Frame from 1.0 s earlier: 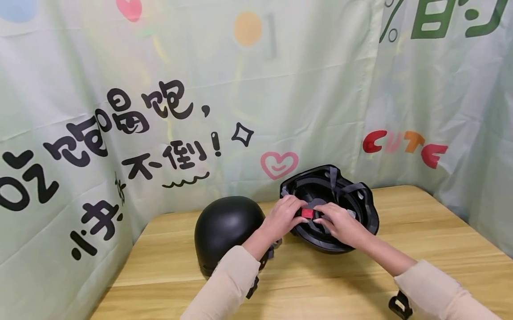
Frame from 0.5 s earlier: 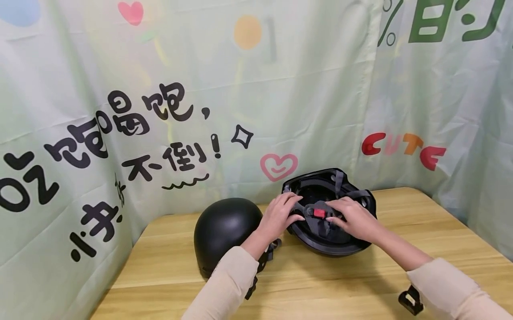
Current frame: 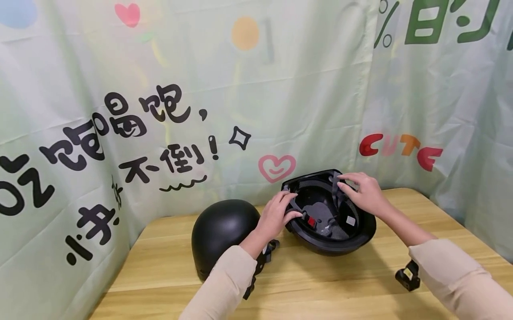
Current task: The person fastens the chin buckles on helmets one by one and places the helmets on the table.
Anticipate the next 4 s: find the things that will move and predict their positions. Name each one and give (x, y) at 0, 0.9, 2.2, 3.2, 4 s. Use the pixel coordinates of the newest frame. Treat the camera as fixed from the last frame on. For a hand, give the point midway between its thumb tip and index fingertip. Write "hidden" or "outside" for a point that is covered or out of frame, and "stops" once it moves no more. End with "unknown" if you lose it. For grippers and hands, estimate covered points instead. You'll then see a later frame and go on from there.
black helmet with red chin buckle: (329, 212) (328, 211) (331, 230) (336, 230) (325, 220)
left hand: (304, 205) (280, 180) (300, 199) (303, 195) (292, 185)
right hand: (343, 182) (342, 168) (357, 185) (359, 179) (351, 179)

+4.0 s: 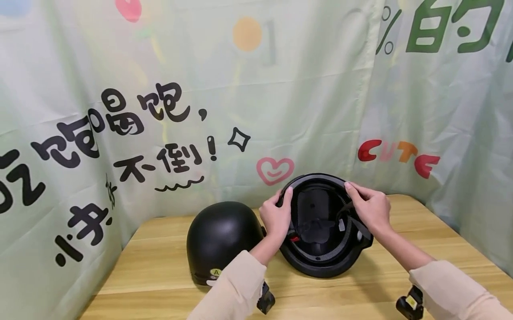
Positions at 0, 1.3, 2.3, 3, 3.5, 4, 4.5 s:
black helmet with red chin buckle: (324, 225) (315, 204) (313, 204) (316, 202) (316, 224) (316, 233) (315, 236)
left hand: (292, 188) (288, 190) (277, 194) (284, 207) (286, 226) (287, 236) (285, 241)
right hand: (352, 184) (358, 187) (354, 190) (357, 205) (355, 228) (358, 243) (355, 247)

